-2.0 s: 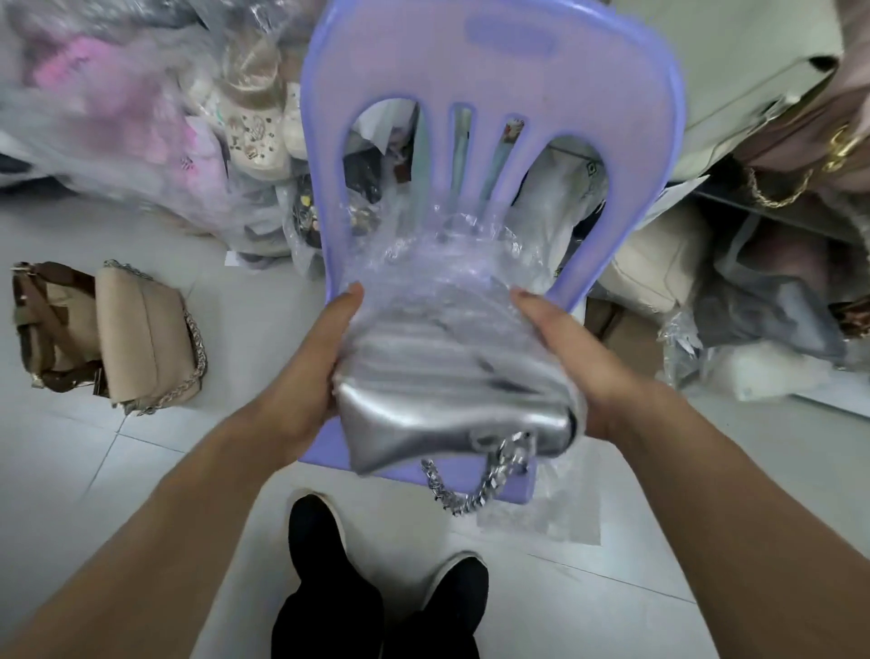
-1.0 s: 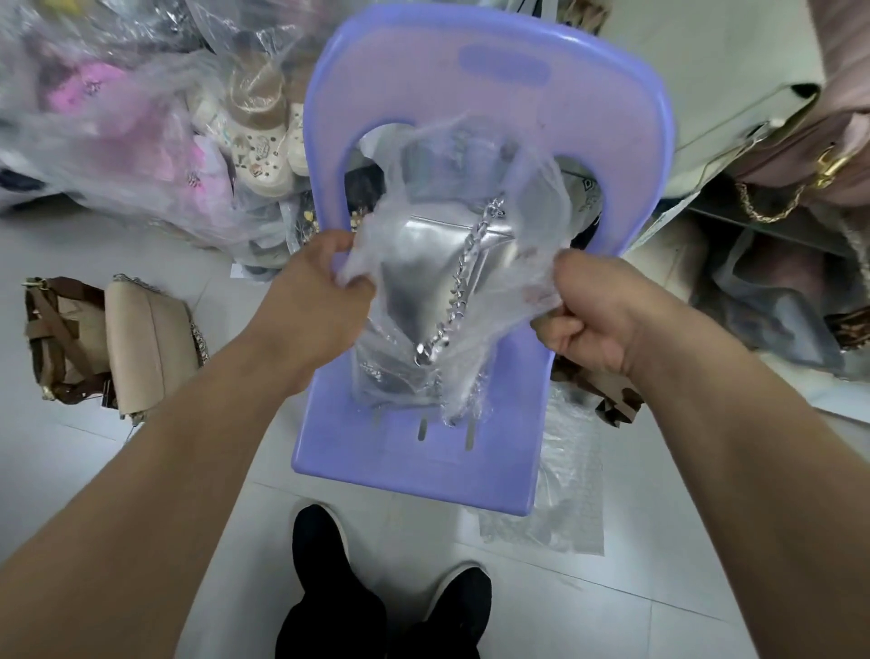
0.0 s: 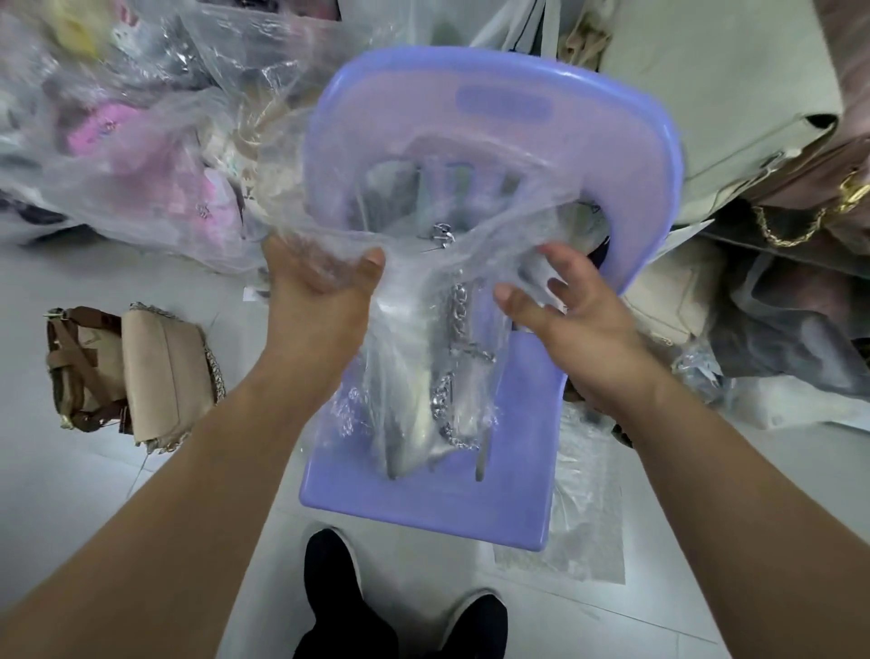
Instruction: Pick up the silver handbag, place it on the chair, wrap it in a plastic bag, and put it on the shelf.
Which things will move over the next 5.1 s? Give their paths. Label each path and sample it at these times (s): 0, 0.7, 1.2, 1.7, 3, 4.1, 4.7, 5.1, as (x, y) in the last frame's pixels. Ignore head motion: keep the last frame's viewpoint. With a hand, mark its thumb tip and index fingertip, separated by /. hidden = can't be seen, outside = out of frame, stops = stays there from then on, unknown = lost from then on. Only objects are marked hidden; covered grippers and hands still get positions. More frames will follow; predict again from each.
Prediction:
silver handbag with chain strap: (428, 353) (424, 332) (429, 299) (432, 319) (430, 352) (453, 361) (444, 360) (453, 373)
plain clear plastic bag: (421, 299) (429, 280) (438, 248) (428, 276) (427, 327) (450, 329) (445, 332) (454, 344)
left hand: (387, 245)/(325, 245) (340, 196)/(343, 214) (361, 230)/(344, 224) (367, 172)/(393, 195) (476, 186)/(439, 225) (469, 279)/(467, 267) (429, 277)/(443, 272) (445, 300)/(449, 286)
right hand: (501, 290)/(529, 252) (531, 198)/(515, 221) (544, 226)/(541, 220) (478, 209)/(476, 227) (403, 267)/(389, 277) (413, 243)/(402, 260) (427, 270)/(421, 250) (467, 208)/(438, 225)

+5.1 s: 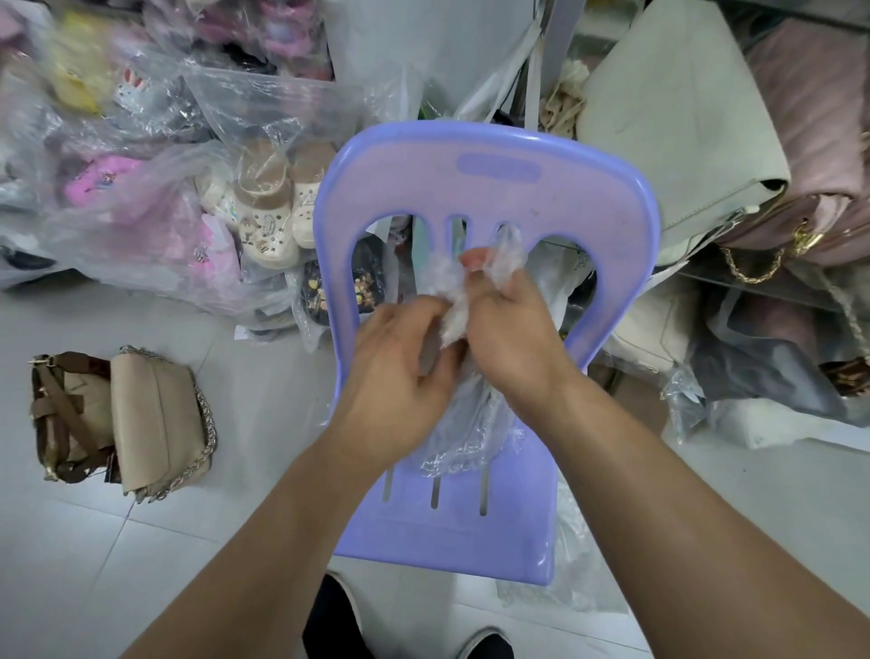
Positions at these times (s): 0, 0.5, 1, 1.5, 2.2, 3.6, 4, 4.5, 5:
silver handbag with chain strap: (465, 414) (448, 414) (441, 421) (448, 422) (443, 415) (542, 405) (535, 412) (580, 339) hidden
plain clear plastic bag: (465, 387) (451, 392) (445, 395) (449, 398) (440, 391) (534, 412) (539, 418) (598, 350) hidden
left hand: (455, 347)/(457, 332) (421, 339)/(424, 318) (454, 348)/(445, 331) (428, 335)/(415, 332) (433, 287)/(429, 306) (477, 339)/(517, 412) (417, 395)/(415, 399) (396, 213)/(376, 299) unknown
right hand: (472, 261)/(445, 277) (442, 354)/(420, 316) (469, 354)/(470, 315) (450, 334)/(459, 324) (455, 351)/(466, 353) (502, 352)/(561, 342) (566, 399)/(573, 390) (769, 345)/(725, 312) unknown

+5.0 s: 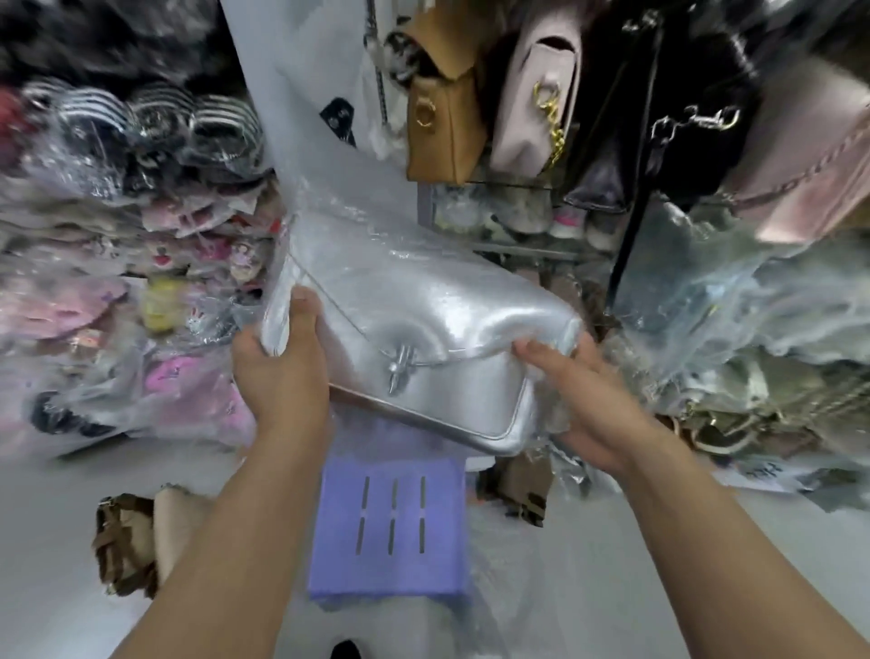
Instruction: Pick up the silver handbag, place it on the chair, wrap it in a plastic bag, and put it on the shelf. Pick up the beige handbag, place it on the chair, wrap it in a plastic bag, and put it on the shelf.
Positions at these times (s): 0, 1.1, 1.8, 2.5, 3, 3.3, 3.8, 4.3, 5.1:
silver handbag with chain strap: (424, 340) (560, 297) (619, 275) (630, 274) (632, 267) (604, 271) (604, 271) hidden hidden
plain clear plastic bag: (432, 342) (563, 302) (622, 277) (631, 279) (630, 271) (604, 273) (604, 273) hidden hidden
left hand: (300, 293)/(289, 320) (487, 265)/(465, 276) (630, 250)/(570, 251) (637, 247)/(599, 230) (623, 246)/(598, 243) (574, 272)/(570, 250) (426, 339)/(417, 304) outside outside
right hand: (515, 344)/(528, 316) (639, 309)/(665, 292) (673, 285)/(698, 275) (621, 301)/(653, 283) (636, 252)/(668, 248) (621, 277)/(654, 245) (482, 345)/(502, 273) (131, 460)/(148, 375) outside

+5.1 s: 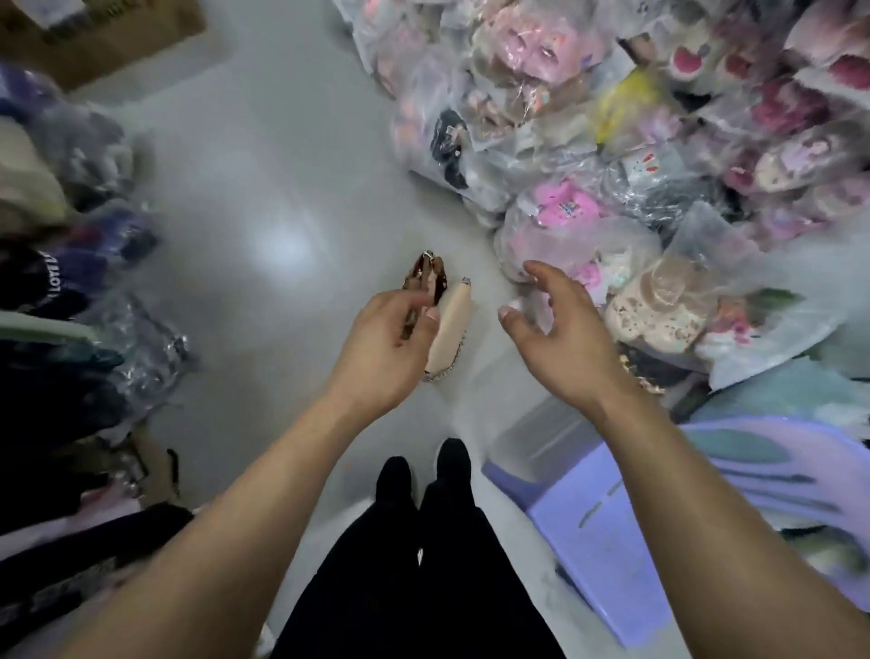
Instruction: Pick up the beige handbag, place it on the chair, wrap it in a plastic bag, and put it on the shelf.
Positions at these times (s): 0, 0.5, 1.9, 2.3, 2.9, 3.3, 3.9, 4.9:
beige handbag with metal clasp: (449, 327) (449, 327) (529, 367) (610, 493) (627, 527) stops
clear Lacoste plastic bag: hidden hidden hidden hidden hidden hidden outside (639, 622)
left hand: (429, 307)/(433, 296) (419, 343)/(415, 333) (529, 309)/(494, 296) (599, 441)/(561, 436) (619, 501)/(585, 485) (749, 612)/(748, 581) outside (638, 634)/(628, 623)
right hand: (503, 308)/(522, 262) (435, 330)/(459, 320) (554, 410)/(557, 393) (657, 499)/(659, 486) (678, 540)/(677, 510) (734, 602)/(750, 590) outside outside/(652, 652)

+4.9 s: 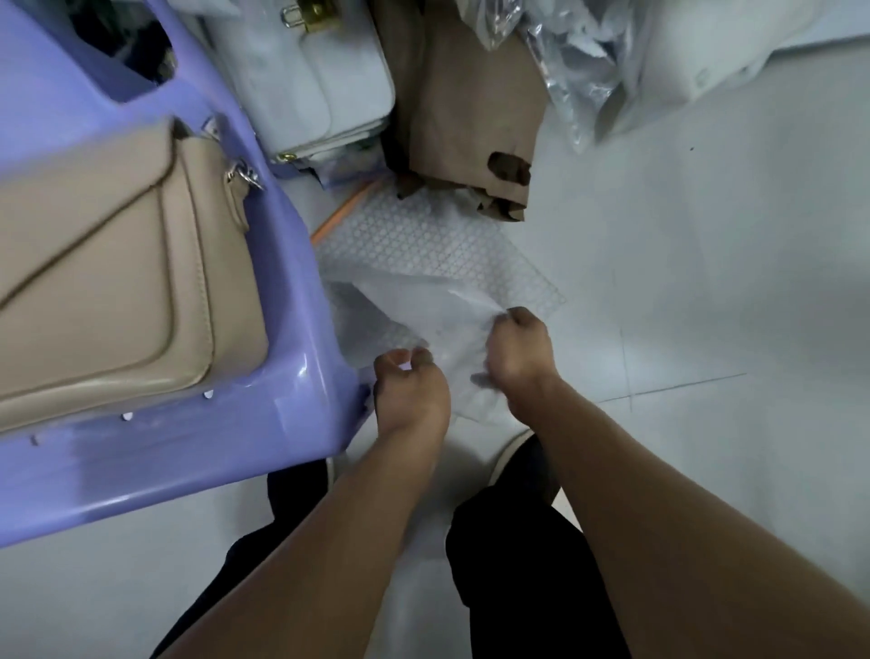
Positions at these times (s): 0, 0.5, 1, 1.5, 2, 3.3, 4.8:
beige handbag with metal clasp: (109, 279) (109, 279) (109, 279) (109, 279) (109, 279) (56, 333) outside
clear Lacoste plastic bag: (421, 326) (370, 366) outside outside outside outside hidden
left hand: (416, 351)/(412, 349) (384, 219)/(320, 184) outside outside outside outside unknown
right hand: (504, 325)/(481, 324) (419, 270)/(297, 326) unknown

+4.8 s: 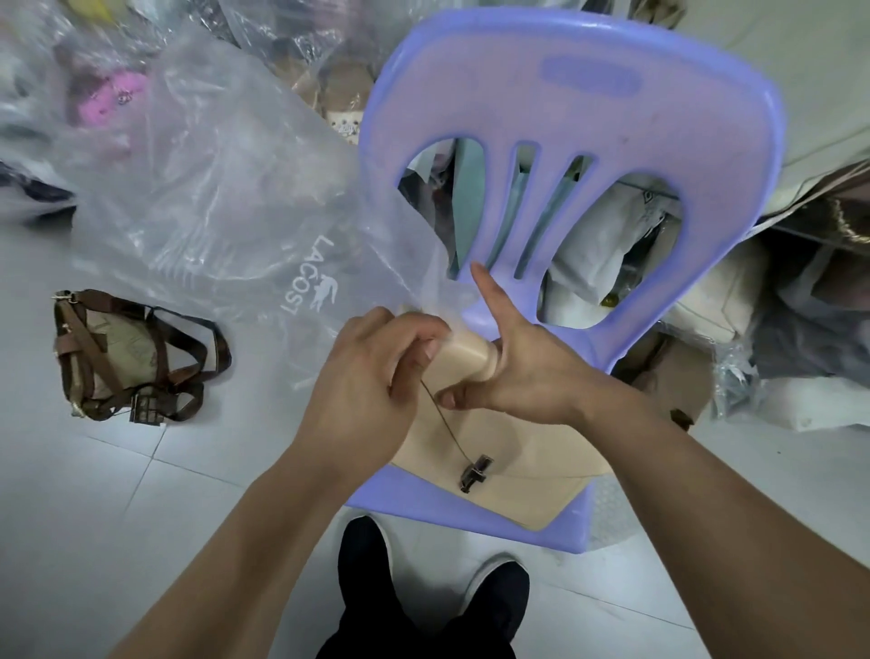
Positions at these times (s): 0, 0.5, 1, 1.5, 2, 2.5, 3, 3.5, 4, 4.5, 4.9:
beige handbag with metal clasp: (489, 428) (486, 393) (493, 357) (502, 358) (482, 369) (483, 370) (477, 379) (477, 379) (477, 379) (477, 375) (470, 360)
clear Lacoste plastic bag: (252, 211) (342, 166) (417, 152) (407, 154) (375, 181) (358, 186) (344, 215) (337, 212) (341, 225) (424, 215) (337, 257)
left hand: (426, 343)/(446, 341) (321, 334)/(310, 336) (389, 318)/(406, 302) (389, 353)/(404, 319) (370, 361)/(384, 353) (391, 393)/(408, 382) (395, 420)/(414, 400) (395, 405)/(418, 398) (390, 426)/(404, 405) (465, 410)/(437, 371) (493, 459)/(448, 409)
right hand: (442, 399)/(477, 261) (474, 365)/(507, 298) (569, 340)/(546, 283) (551, 277)/(557, 291) (557, 295)/(548, 300) (552, 312)/(539, 308) (555, 334)/(541, 317) (545, 309)/(533, 291) (546, 340)/(519, 331) (555, 343)/(526, 338) (528, 303)/(526, 331)

